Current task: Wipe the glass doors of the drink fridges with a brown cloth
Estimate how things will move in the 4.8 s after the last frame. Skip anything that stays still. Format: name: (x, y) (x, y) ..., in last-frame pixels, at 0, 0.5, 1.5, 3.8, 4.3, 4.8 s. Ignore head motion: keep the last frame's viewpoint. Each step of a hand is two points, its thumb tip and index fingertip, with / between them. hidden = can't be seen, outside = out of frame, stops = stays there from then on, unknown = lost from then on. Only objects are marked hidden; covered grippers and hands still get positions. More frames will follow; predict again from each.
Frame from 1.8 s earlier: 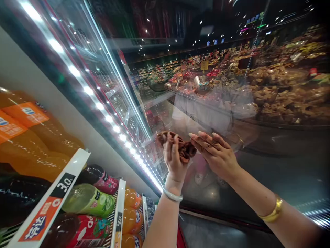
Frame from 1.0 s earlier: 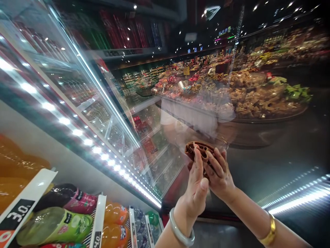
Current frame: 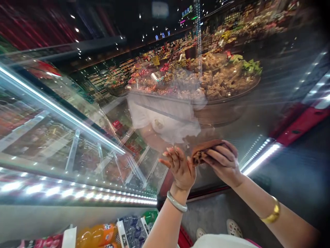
brown cloth: (209, 151) (247, 140) (269, 133) outside outside (223, 30)
red-framed glass fridge door: (178, 121) (190, 116) (207, 112) (202, 79) (189, 107) (185, 115)
left hand: (187, 158)/(176, 149) (208, 157)/(208, 146) (241, 156)/(251, 143) (283, 110)/outside (264, 110)/(303, 56) unknown
right hand: (206, 154)/(198, 157) (240, 143)/(239, 139) (260, 144)/(270, 133) (321, 93)/outside outside (256, 42)/outside

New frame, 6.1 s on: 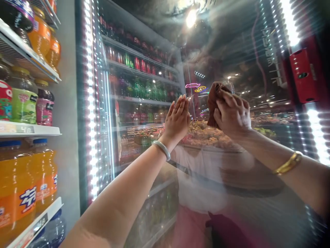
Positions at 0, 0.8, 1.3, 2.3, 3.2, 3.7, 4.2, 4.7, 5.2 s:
brown cloth: (219, 102) (178, 114) (175, 116) (155, 124) (134, 124) (133, 149) (145, 165) (153, 176) (145, 176)
red-framed glass fridge door: (201, 145) (189, 139) (188, 140) (178, 143) (169, 148) (169, 147) (172, 146) (172, 147) (170, 148)
left hand: (188, 115)/(189, 100) (172, 121)/(167, 106) (163, 128)/(163, 113) (155, 133)/(147, 118) (126, 142)/(122, 129) (126, 158)/(123, 145) (137, 171)/(130, 159) (140, 179)/(133, 165) (130, 190)/(124, 176)
right hand: (213, 109)/(210, 99) (179, 126)/(173, 119) (176, 124)/(170, 118) (155, 136)/(151, 132) (129, 134)/(126, 128) (129, 163)/(124, 158) (140, 181)/(134, 175) (150, 186)/(144, 180) (135, 192)/(130, 187)

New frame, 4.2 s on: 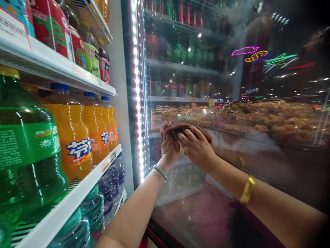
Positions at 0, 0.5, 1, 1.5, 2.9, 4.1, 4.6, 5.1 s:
brown cloth: (188, 132) (197, 144) (186, 142) (215, 154) (300, 177) outside outside outside
red-framed glass fridge door: (222, 117) (224, 118) (221, 117) (232, 120) (274, 112) (295, 135) (289, 136) (284, 139)
left hand: (176, 137)/(171, 124) (180, 143)/(175, 130) (172, 150)/(167, 137) (201, 162)/(195, 147) (259, 187)/(260, 168) (308, 220)/(321, 204) (316, 241)/(325, 221) outside/(322, 234)
right hand: (182, 145)/(176, 139) (193, 153)/(187, 145) (177, 154)/(172, 149) (209, 165)/(204, 155) (290, 193)/(285, 179) outside unknown

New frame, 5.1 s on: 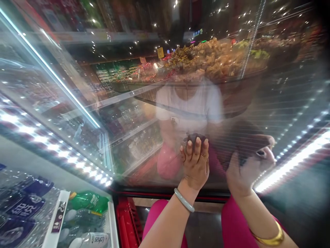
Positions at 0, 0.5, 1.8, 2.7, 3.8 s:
brown cloth: (244, 143) (234, 148) (187, 163) (182, 173) (184, 161)
red-framed glass fridge door: (188, 72) (182, 79) (173, 87) (178, 98) (189, 89)
left hand: (203, 155)/(206, 142) (193, 164)/(192, 152) (200, 176)/(199, 164) (187, 181)/(185, 171) (188, 169)/(192, 160)

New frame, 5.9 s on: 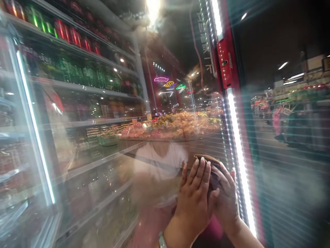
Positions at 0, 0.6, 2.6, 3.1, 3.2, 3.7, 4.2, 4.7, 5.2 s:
brown cloth: (210, 172) (199, 145) hidden hidden hidden (167, 168) (187, 166) (237, 152) (298, 107)
red-framed glass fridge door: (150, 134) (146, 130) hidden hidden (120, 104) (143, 126) (137, 117) (142, 116) (156, 53)
left hand: (211, 187)/(209, 164) (184, 151)/(181, 130) unknown
right hand: (213, 180)/(210, 164) (202, 147)/(194, 136) unknown

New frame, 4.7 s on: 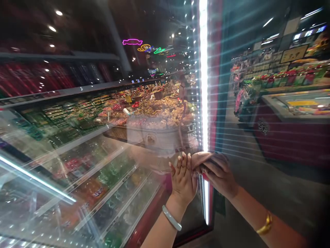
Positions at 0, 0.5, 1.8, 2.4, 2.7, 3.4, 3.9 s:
brown cloth: (203, 162) (232, 149) outside hidden hidden hidden hidden
red-framed glass fridge door: (137, 141) (151, 121) hidden outside outside hidden hidden
left hand: (192, 173)/(189, 158) (233, 162)/(235, 142) outside outside unknown
right hand: (205, 170)/(202, 170) (227, 164)/(223, 149) outside unknown

